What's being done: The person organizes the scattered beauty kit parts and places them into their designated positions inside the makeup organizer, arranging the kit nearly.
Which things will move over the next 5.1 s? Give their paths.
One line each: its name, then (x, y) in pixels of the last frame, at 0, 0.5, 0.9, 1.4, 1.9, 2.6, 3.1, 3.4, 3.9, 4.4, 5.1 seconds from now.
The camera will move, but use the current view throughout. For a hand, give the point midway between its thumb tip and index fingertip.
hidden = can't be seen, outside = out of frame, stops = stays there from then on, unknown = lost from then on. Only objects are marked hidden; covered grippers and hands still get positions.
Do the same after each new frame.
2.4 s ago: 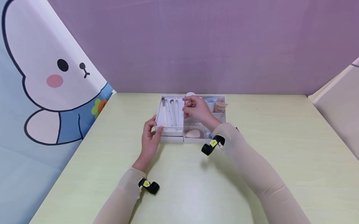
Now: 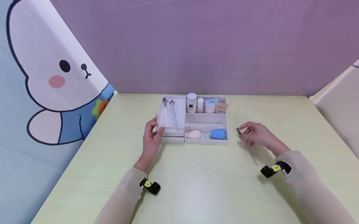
dark-tipped makeup brush: (247, 146) (247, 146) (247, 145) (248, 144) (250, 146) (247, 139) (241, 131) (236, 130) (225, 128) (214, 127) hidden
right hand: (239, 134) (241, 141) (242, 142) (242, 141) (243, 141) (242, 133) (239, 125) (234, 124) (223, 123) (213, 120) unknown

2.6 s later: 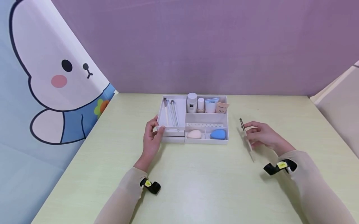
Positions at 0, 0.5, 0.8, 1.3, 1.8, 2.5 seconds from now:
dark-tipped makeup brush: (247, 139) (242, 131) (236, 130) (225, 128) (215, 126) hidden
right hand: (243, 133) (239, 125) (234, 124) (223, 122) (213, 120) unknown

